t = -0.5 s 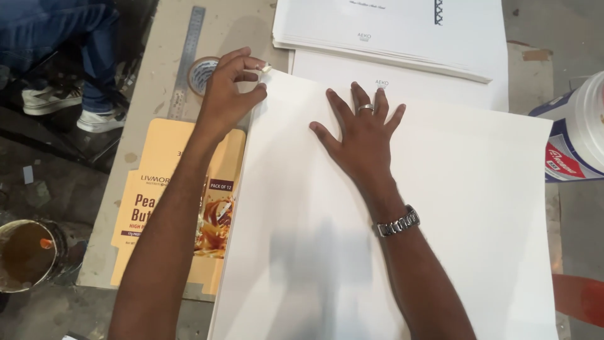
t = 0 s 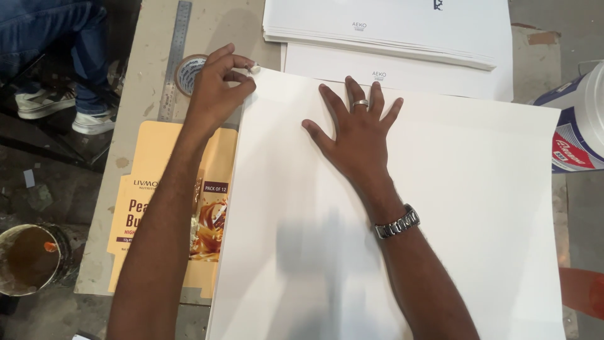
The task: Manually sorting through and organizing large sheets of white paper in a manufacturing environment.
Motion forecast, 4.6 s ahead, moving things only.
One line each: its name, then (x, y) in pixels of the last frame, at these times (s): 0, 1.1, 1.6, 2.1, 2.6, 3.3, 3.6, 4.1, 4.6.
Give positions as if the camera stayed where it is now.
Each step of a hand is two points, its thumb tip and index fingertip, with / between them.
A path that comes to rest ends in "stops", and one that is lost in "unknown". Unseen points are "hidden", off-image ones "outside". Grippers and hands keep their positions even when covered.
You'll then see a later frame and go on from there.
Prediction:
left hand: (250, 83)/(253, 66) (243, 76)/(255, 66) (233, 116)/(250, 107) (225, 201)/(240, 194) (215, 334)/(225, 339) outside outside/(217, 333) (215, 164)/(229, 147) (242, 75)/(257, 63)
right hand: (305, 125)/(325, 88) (306, 125)/(326, 88) (307, 125)/(326, 88) (309, 124)/(329, 89) stops

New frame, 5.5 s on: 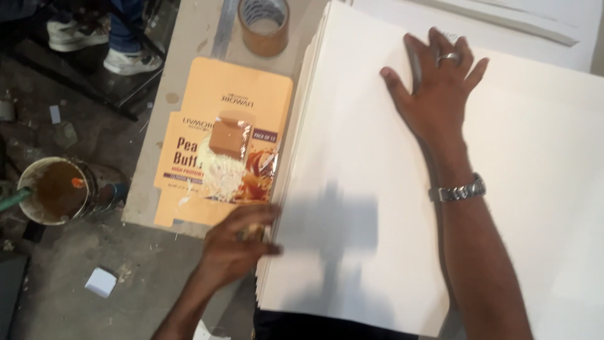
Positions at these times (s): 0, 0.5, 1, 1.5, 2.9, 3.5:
stack of large blank white paper sheets: (453, 194) (452, 192) (451, 190) (441, 196) (448, 201) (447, 201)
left hand: (281, 255)/(279, 252) (247, 297)/(264, 291) (248, 202)/(271, 183) (302, 15)/(321, 4) (347, 331)/(365, 288) (344, 326)/(358, 239)
right hand: (383, 75)/(409, 39) (388, 79)/(415, 48) (385, 78)/(403, 55) (383, 83)/(403, 52) (401, 91)/(405, 73) outside/(399, 264)

